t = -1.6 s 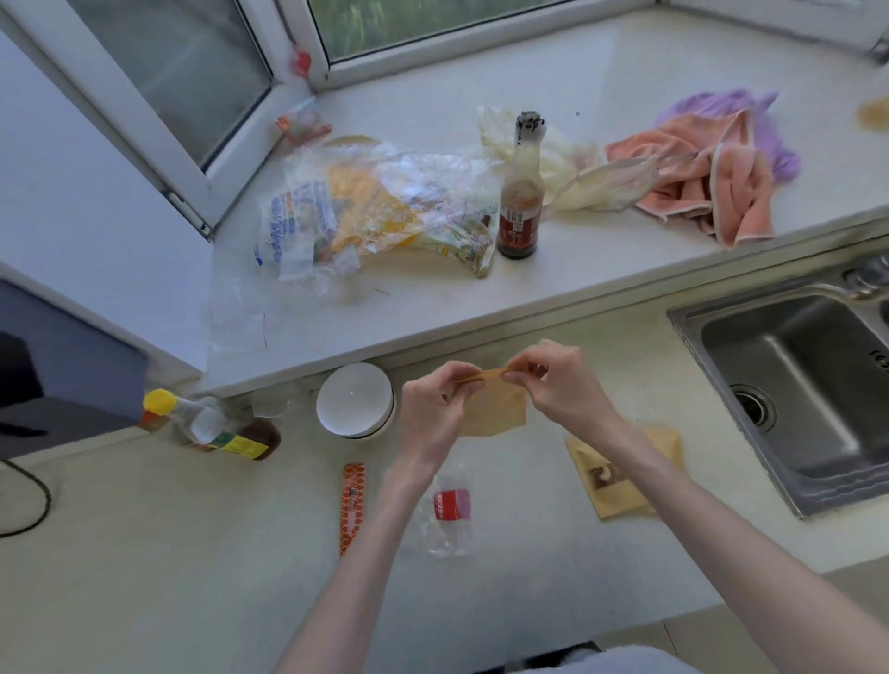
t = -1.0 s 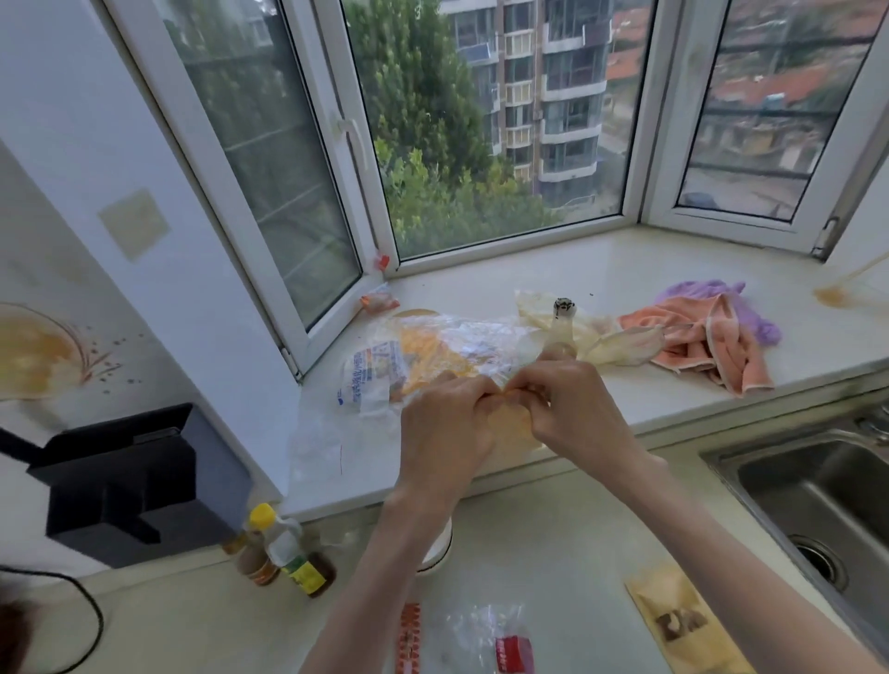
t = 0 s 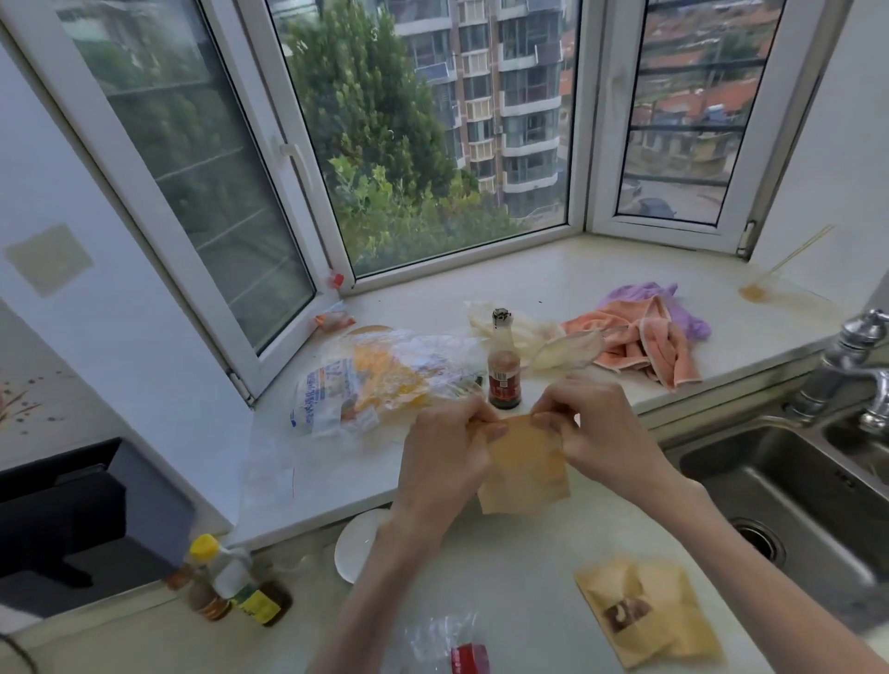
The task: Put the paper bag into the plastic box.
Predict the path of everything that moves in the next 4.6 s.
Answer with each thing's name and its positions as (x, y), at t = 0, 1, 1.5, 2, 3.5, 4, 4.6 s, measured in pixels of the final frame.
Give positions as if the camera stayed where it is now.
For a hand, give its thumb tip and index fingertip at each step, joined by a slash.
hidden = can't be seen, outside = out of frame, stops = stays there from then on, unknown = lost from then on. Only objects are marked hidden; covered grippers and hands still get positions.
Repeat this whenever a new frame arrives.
plain brown paper bag: (524, 466) (601, 577) (602, 653) (557, 626) stops
left hand: (498, 427)/(501, 434) (591, 539)/(589, 534) (573, 637)/(561, 627) outside unknown
right hand: (548, 423)/(541, 427) (631, 533)/(625, 526) (661, 667)/(645, 659) (617, 628)/(625, 644) outside outside unknown

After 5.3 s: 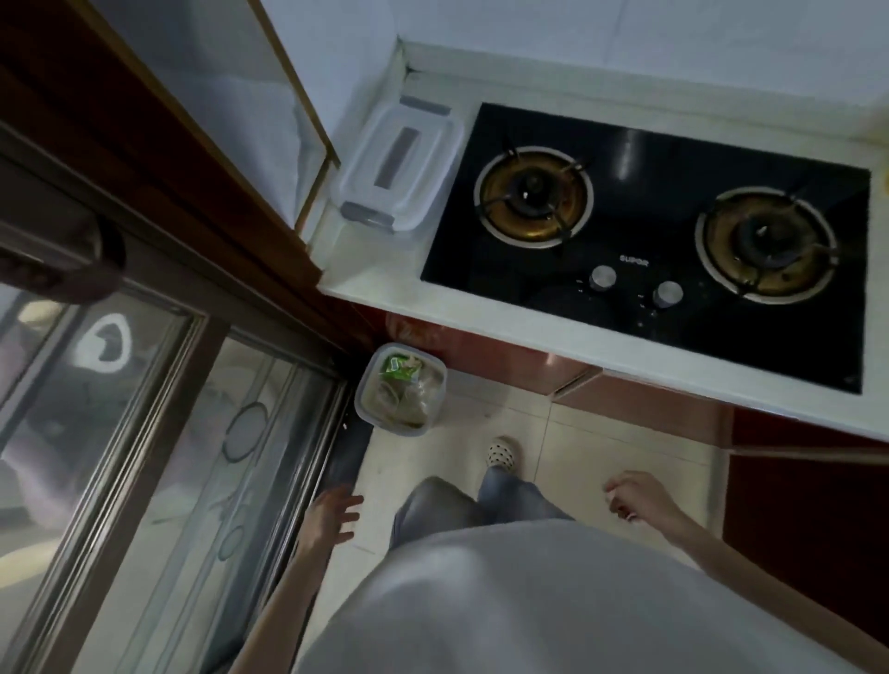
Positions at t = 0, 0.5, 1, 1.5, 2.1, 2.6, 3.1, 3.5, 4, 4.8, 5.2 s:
white box lid with gray handle: (397, 160) (397, 160) (397, 160) (401, 160) (526, 99) (804, 245) outside outside outside outside outside
clear plastic box with gray latches: (403, 181) (403, 181) (403, 181) (405, 187) (516, 153) (737, 285) outside outside outside outside outside
left hand: (341, 496)/(352, 493) (350, 353)/(362, 348) (366, 224)/(370, 232) (373, 216)/(369, 233) (444, 97)/(446, 113) (731, 168)/(714, 185) outside outside outside outside outside
right hand: (626, 502)/(606, 498) (506, 291)/(485, 292) (458, 129)/(452, 115) (461, 118)/(457, 106) (623, 112)/(619, 136) outside/(851, 369) outside outside outside outside outside

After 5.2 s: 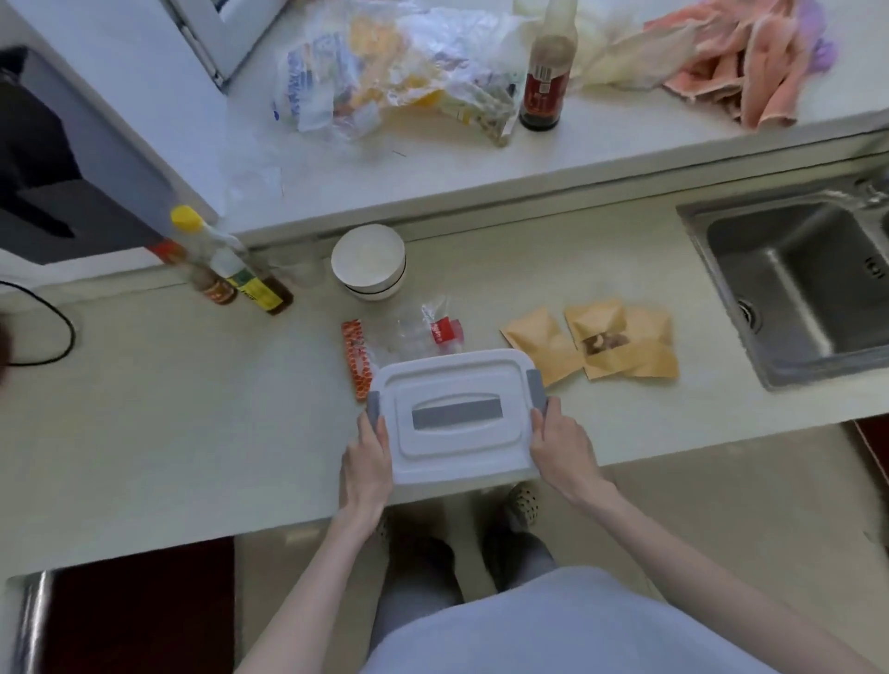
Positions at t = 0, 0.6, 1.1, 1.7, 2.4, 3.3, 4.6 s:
white box lid with gray handle: (457, 414) (461, 415) (461, 413) (390, 382) (273, 458) (278, 466) (278, 466)
left hand: (380, 418)/(375, 419) (370, 423)/(389, 445) (372, 428)/(381, 451) (297, 410)/(312, 431) (192, 497)/(201, 482) (402, 343)/(409, 335) (633, 344)/(573, 339)
right hand: (534, 410)/(538, 415) (556, 409)/(551, 431) (549, 406)/(555, 425) (476, 372)/(478, 370) (321, 460)/(329, 456) (476, 388)/(458, 377) (645, 343)/(663, 339)

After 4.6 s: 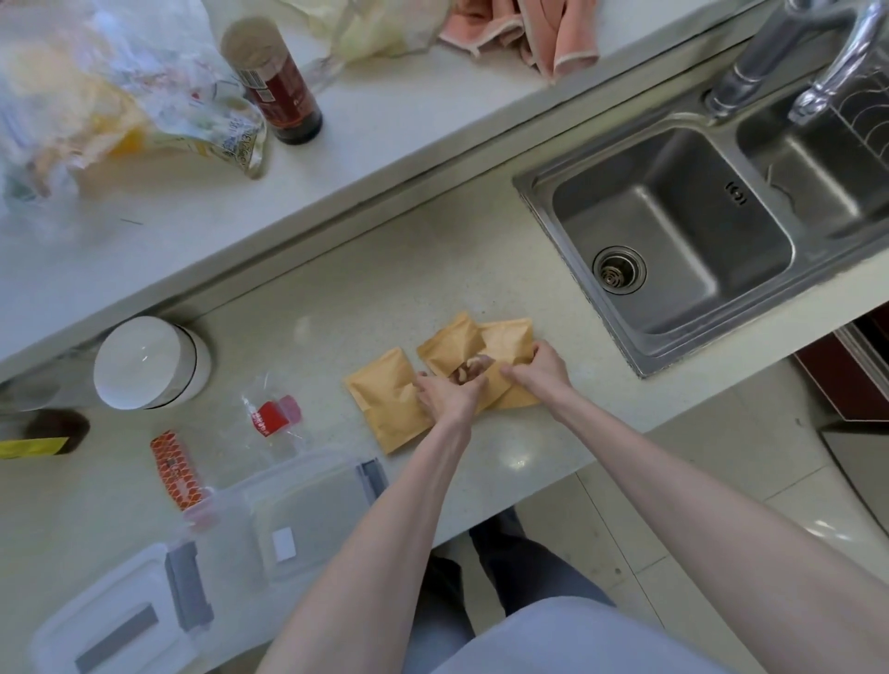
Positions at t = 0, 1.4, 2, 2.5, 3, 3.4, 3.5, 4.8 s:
plain brown paper bag: (389, 399) (389, 399) (389, 399) (389, 399) (389, 399) (401, 395) (403, 390) (346, 517)
brown paper bag with clear window: (460, 359) (257, 528) (293, 536) stops
plain brown paper bag: (508, 361) (322, 515) (341, 522) (345, 515) (345, 515) (345, 515) (345, 515) hidden
left hand: (486, 373)/(428, 377) (245, 573)/(207, 544) (271, 577)/(246, 528) (181, 540)/(166, 511) (184, 525)/(192, 505) (193, 528)/(192, 508) (193, 530)/(191, 510) outside/(55, 650)
right hand: (501, 366)/(526, 348) (305, 523)/(319, 484) (337, 530)/(333, 496) (389, 410)/(378, 397) (389, 407)/(415, 366) (391, 410)/(419, 377) (394, 399)/(419, 369) (89, 668)/(62, 658)

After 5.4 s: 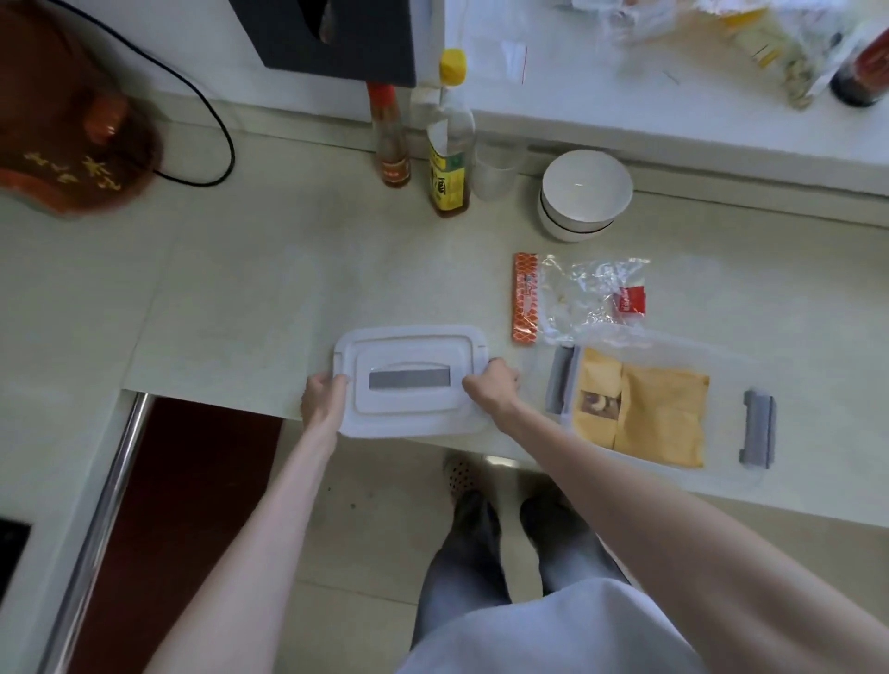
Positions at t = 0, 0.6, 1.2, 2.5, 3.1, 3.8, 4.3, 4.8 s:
white box lid with gray handle: (410, 379) (584, 304) (658, 394) (649, 397) (522, 375) outside outside outside
clear plastic box with gray latches: (656, 409) (656, 409) (656, 409) (655, 411) (539, 392) outside outside outside
left hand: (344, 382)/(343, 382) (495, 298)/(496, 299) (601, 373)/(590, 357) (582, 380)/(572, 382) (452, 414)/(459, 421) outside outside outside
right hand: (475, 386)/(488, 373) (711, 328)/(697, 305) (766, 441)/(758, 429) (758, 435)/(764, 446) (618, 341)/(625, 343) (335, 641)/(354, 618) outside outside

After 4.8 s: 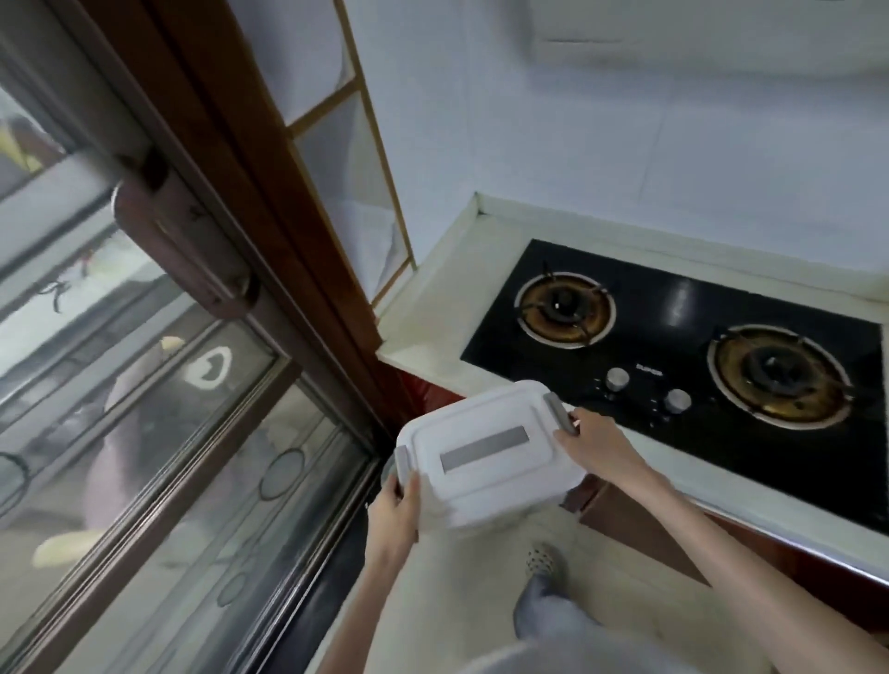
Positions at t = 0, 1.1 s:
white box lid with gray handle: (485, 450) (434, 294)
clear plastic box with gray latches: (490, 474) (439, 305)
left hand: (415, 467)/(419, 483) (409, 337)/(412, 345)
right hand: (556, 429)/(565, 436) (480, 269)/(470, 254)

